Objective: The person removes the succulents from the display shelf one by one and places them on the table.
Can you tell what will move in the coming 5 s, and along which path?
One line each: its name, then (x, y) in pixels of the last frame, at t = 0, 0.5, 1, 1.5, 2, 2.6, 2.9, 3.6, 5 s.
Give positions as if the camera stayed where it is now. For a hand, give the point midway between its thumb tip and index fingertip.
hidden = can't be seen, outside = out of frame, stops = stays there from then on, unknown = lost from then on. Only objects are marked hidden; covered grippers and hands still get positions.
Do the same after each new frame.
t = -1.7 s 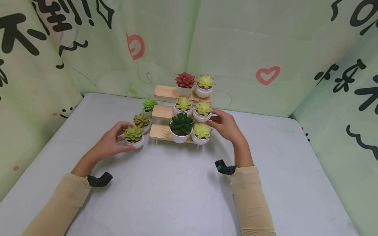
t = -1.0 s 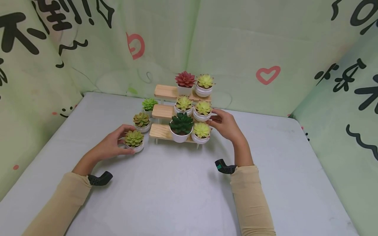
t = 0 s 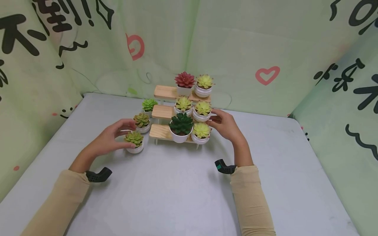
dark green succulent in large white pot: (181, 128) (181, 128) (181, 128) (181, 128) (181, 128) (181, 128) (181, 127) (181, 128) (175, 133)
left hand: (142, 134) (150, 127) (158, 124) (167, 123) (176, 124) (180, 126) (182, 126) (184, 127) (178, 133)

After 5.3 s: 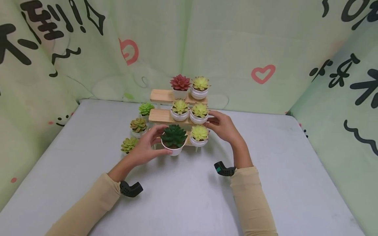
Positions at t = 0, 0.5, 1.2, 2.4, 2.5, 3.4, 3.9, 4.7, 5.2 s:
dark green succulent in large white pot: (174, 139) (176, 146) (180, 158) (190, 163) (191, 163) (196, 162) stops
left hand: (176, 138) (180, 146) (183, 156) (192, 161) (193, 161) (197, 160) (190, 150) (180, 125) (179, 115)

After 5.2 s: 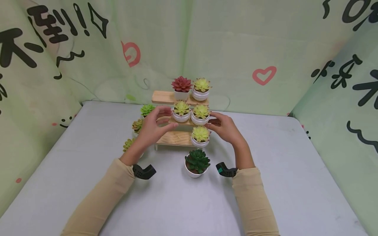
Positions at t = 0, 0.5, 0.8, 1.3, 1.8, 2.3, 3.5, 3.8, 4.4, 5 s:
yellow-green succulent in ribbed white pot: (181, 111) (181, 111) (181, 111) (181, 111) (178, 114) (173, 120) (169, 130) (170, 131) (167, 135) (169, 142)
left hand: (180, 116) (184, 112) (185, 112) (186, 113) (182, 115) (178, 121) (172, 131) (173, 132) (172, 136) (173, 142)

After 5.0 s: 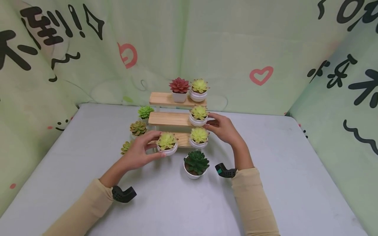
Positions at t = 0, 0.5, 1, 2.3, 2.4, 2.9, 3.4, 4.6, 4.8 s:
yellow-green succulent in ribbed white pot: (167, 144) (168, 148) (169, 155) (171, 165) stops
left hand: (172, 144) (172, 148) (175, 155) (177, 164) (176, 164) (171, 144) (166, 132) (172, 105) (174, 103)

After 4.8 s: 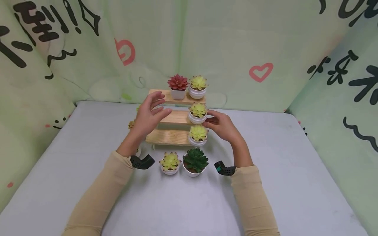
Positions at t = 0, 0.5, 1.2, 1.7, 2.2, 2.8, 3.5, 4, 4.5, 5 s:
red succulent in square white pot: (178, 87) (178, 87) (178, 87) (178, 85) (176, 86) (172, 88) (167, 98) (158, 108) (149, 118) (145, 129)
left hand: (173, 101) (175, 93) (180, 86) (185, 85) (185, 85) (181, 88) (175, 97) (167, 107) (159, 117) (155, 128)

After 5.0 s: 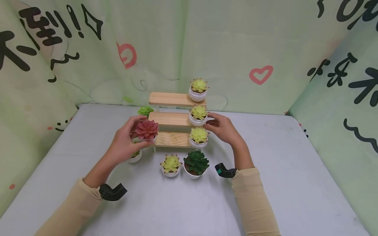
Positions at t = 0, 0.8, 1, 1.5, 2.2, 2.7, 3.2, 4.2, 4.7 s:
red succulent in square white pot: (146, 131) (146, 140) (147, 141) (148, 147) (150, 153) (151, 160) stops
left hand: (156, 130) (157, 138) (158, 140) (159, 148) (160, 153) (162, 158) (163, 160) (161, 145) (160, 130)

